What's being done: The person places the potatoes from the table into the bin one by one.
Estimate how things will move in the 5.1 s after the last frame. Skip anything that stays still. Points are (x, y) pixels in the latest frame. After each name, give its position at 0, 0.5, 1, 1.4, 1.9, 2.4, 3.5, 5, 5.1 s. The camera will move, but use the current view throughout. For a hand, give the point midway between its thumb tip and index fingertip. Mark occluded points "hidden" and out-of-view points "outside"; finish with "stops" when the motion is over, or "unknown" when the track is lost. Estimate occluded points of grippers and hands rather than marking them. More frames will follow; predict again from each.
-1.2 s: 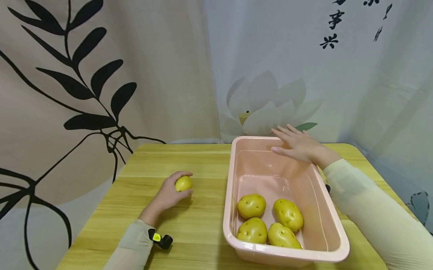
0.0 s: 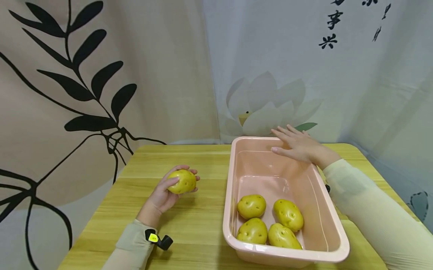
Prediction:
yellow potato: (181, 181) (182, 180) (191, 172) (203, 168) (224, 166) (244, 167) (267, 179) (268, 187) (268, 188)
left hand: (181, 173) (182, 172) (192, 164) (206, 162) (227, 160) (251, 163) (278, 186) (272, 197) (272, 198)

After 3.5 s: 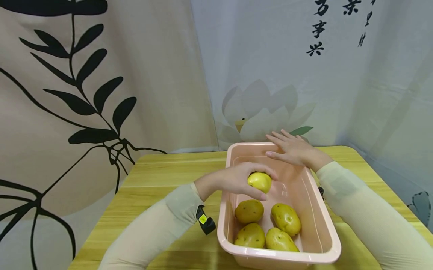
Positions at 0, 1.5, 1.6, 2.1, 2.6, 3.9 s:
yellow potato: (258, 182) (261, 191) (261, 192) (260, 195) (265, 215) (265, 215)
left hand: (268, 189) (265, 200) (265, 201) (264, 204) (263, 202) (270, 191)

